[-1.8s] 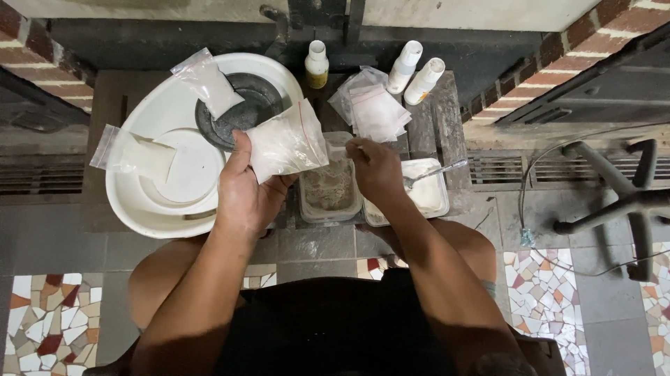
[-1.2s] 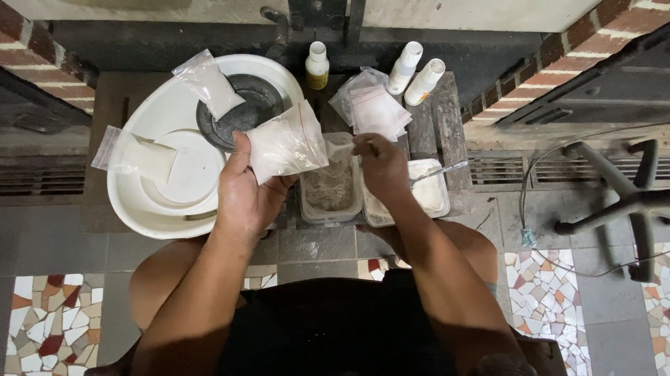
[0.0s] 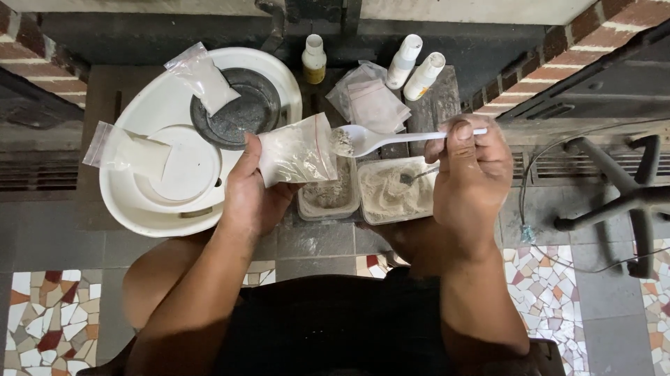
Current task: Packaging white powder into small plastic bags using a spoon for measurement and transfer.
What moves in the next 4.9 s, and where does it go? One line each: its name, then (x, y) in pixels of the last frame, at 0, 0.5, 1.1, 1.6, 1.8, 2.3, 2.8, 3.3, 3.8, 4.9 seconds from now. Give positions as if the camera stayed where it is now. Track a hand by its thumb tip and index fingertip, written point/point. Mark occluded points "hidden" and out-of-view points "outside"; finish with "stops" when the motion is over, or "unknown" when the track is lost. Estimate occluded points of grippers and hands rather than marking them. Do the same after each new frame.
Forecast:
clear zip bag of powder with a red seal line: (297, 153) (322, 163) (320, 165) (286, 143) (282, 141) (284, 142) (285, 141) (284, 142) (285, 144) (300, 155)
white plastic spoon: (403, 138) (387, 150) (386, 155) (402, 134) (365, 145) (355, 152) (356, 154) (361, 169) (370, 154) (391, 141)
left hand: (246, 134)/(288, 135) (282, 144)/(311, 147) (282, 148)/(310, 147) (235, 134)/(273, 128) (230, 131)/(268, 129) (230, 132)/(271, 129) (231, 130)/(272, 126) (226, 131)/(272, 126) (231, 132)/(273, 128) (252, 138)/(284, 140)
right hand: (469, 127)/(452, 132) (434, 146)/(415, 153) (429, 146)/(407, 148) (466, 122)/(442, 130) (387, 136)/(376, 141) (374, 137)/(363, 140) (376, 142)/(363, 143) (385, 160)/(374, 162) (394, 141)/(380, 147) (449, 129)/(424, 135)

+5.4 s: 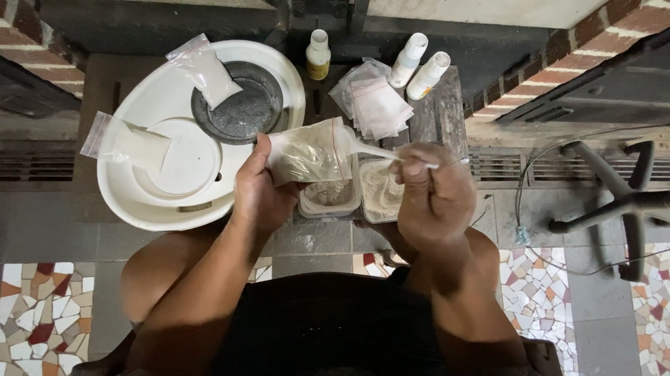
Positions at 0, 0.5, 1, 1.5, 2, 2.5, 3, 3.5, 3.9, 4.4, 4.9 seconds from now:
clear zip bag of powder with a red seal line: (309, 154) (310, 153) (305, 150) (300, 146) (282, 135) (286, 136) (287, 137) (287, 138) (287, 138) (293, 142) (296, 145)
white plastic spoon: (379, 153) (368, 165) (370, 165) (383, 164) (370, 135) (338, 142) (339, 148) (340, 148) (356, 136) (428, 107) (406, 117)
left hand: (260, 131)/(293, 137) (261, 133)/(297, 136) (256, 133)/(292, 131) (253, 133)/(290, 127) (230, 123)/(269, 118) (231, 124)/(272, 120) (235, 126)/(274, 122) (236, 125)/(276, 120) (236, 125)/(274, 122) (243, 126)/(281, 122) (248, 129)/(285, 124)
right hand: (416, 159)/(400, 157) (407, 181)/(384, 182) (415, 180)/(390, 184) (431, 178)/(411, 177) (411, 129)/(393, 139) (359, 130)/(350, 130) (357, 133)/(347, 138) (358, 131)/(349, 137) (386, 114)/(370, 120) (509, 86)/(478, 91) (476, 95)/(452, 105)

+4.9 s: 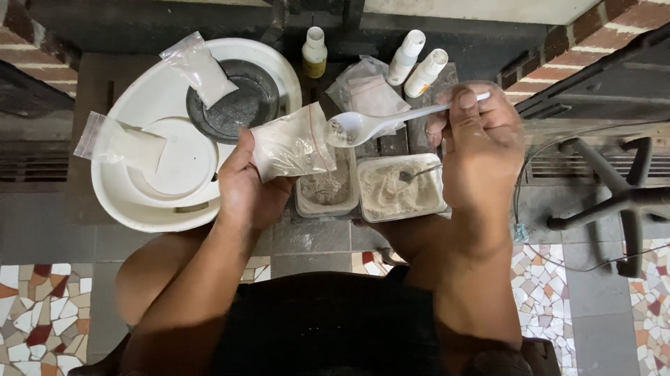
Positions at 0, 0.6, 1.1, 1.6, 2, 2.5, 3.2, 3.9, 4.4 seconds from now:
clear zip bag of powder with a red seal line: (292, 144) (298, 148) (298, 149) (298, 147) (291, 141) (274, 136) stops
white plastic spoon: (403, 116) (371, 149) (367, 149) (365, 156) (402, 139) (349, 138) (345, 141) (341, 141) (374, 121)
left hand: (243, 129)/(281, 124) (251, 133)/(287, 129) (250, 132)/(291, 124) (249, 133)/(290, 124) (242, 129)/(280, 123) (219, 122)/(259, 118) (222, 125)/(260, 119) (222, 123)/(260, 117) (225, 126)/(266, 119)
right hand: (474, 93)/(450, 103) (425, 133)/(404, 137) (410, 156)/(398, 144) (417, 156)/(398, 152) (466, 140)/(446, 136) (359, 139)/(357, 133) (354, 134)/(353, 131) (350, 133)/(349, 130) (416, 109)/(400, 112)

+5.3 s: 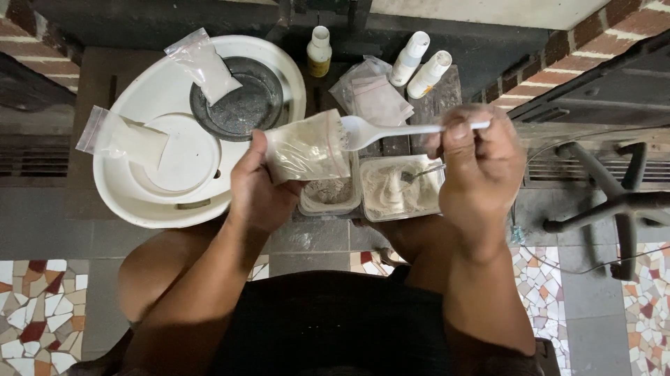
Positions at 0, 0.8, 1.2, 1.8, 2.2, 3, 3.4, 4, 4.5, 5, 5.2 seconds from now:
clear zip bag of powder with a red seal line: (307, 149) (306, 148) (287, 135) (301, 144) (307, 149) (322, 160) (324, 155) (327, 163) (338, 159) (340, 168) (338, 162)
white plastic spoon: (406, 129) (397, 153) (369, 138) (358, 145) hidden hidden hidden hidden hidden hidden hidden
left hand: (256, 132)/(294, 131) (255, 130)/(298, 124) (234, 124)/(274, 119) (248, 129)/(291, 124) (256, 129)/(297, 128) (288, 147)/(296, 154) (289, 147)/(321, 152) (290, 147)/(308, 152) (283, 153)/(309, 163) (314, 161)/(339, 159) (321, 161)/(331, 156)
right hand: (467, 122)/(446, 130) (444, 164)/(433, 163) (399, 132)/(386, 142) (364, 144)/(368, 118) (332, 171)/(337, 159) (337, 171)/(339, 173) (334, 165)/(335, 166) (345, 154)/(351, 154) (349, 154)/(354, 156) (357, 147)/(358, 156) (365, 137)/(374, 145)

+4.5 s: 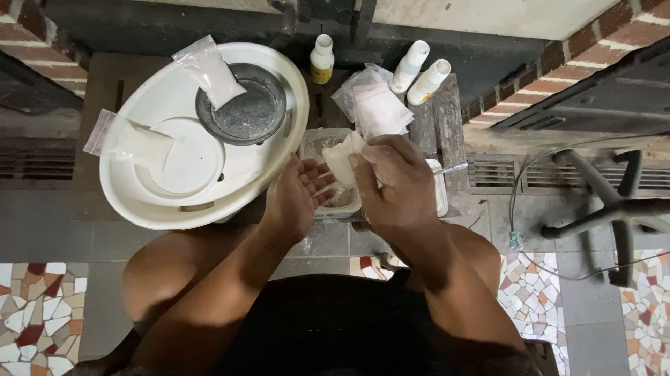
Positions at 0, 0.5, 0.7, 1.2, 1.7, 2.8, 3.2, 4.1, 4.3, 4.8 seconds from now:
clear zip bag of powder with a red seal line: (343, 159) (344, 169) (342, 163) (341, 153) (336, 149) (303, 123) (309, 124) (299, 144) stops
white plastic spoon: hidden hidden hidden hidden hidden hidden hidden (346, 144) (348, 142) (359, 137)
left hand: (288, 155)/(313, 164) (319, 163)/(342, 160) (326, 162)/(335, 158) (308, 144)/(321, 146) (296, 138)/(313, 136) (262, 122)/(277, 117) (266, 125)/(280, 119) (255, 128)/(272, 132) (258, 124)/(273, 130) (258, 121)/(276, 127)
right hand: (354, 154)/(359, 157) (361, 148)/(362, 157) (369, 139)/(378, 147) (369, 135)/(378, 148) (374, 131)/(371, 136) (351, 138)/(350, 133) (349, 148)/(350, 140) (353, 135)/(352, 135) (357, 133)/(357, 135) (374, 133)/(365, 132)

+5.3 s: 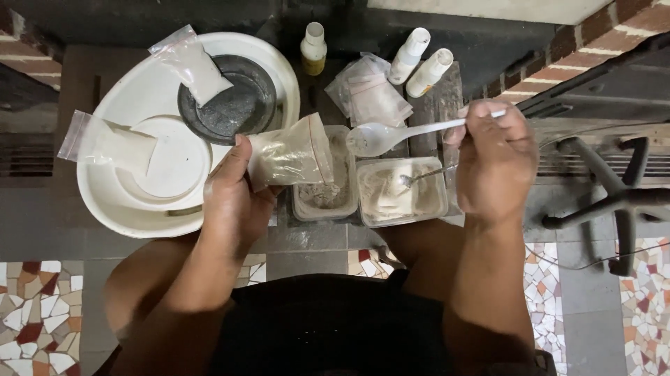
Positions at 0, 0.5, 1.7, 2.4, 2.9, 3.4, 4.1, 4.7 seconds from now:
clear zip bag of powder with a red seal line: (291, 154) (296, 158) (280, 143) (275, 144) (276, 143) (290, 153) (312, 163) (309, 162)
white plastic spoon: (419, 129) (407, 136) (420, 133) (353, 145) (360, 141) (415, 129) (384, 153) (380, 163)
left hand: (241, 134)/(261, 136) (245, 135)/(264, 137) (225, 134)/(265, 132) (213, 131)/(255, 128) (216, 132)/(258, 129) (236, 130)/(273, 132) (262, 142)/(295, 141) (258, 143)/(298, 136)
right hand: (481, 109)/(470, 115) (462, 112)/(448, 120) (486, 126)/(469, 135) (364, 134)/(358, 139) (384, 129)/(373, 129) (480, 106)/(464, 112) (415, 147)/(404, 158) (422, 159)/(417, 160)

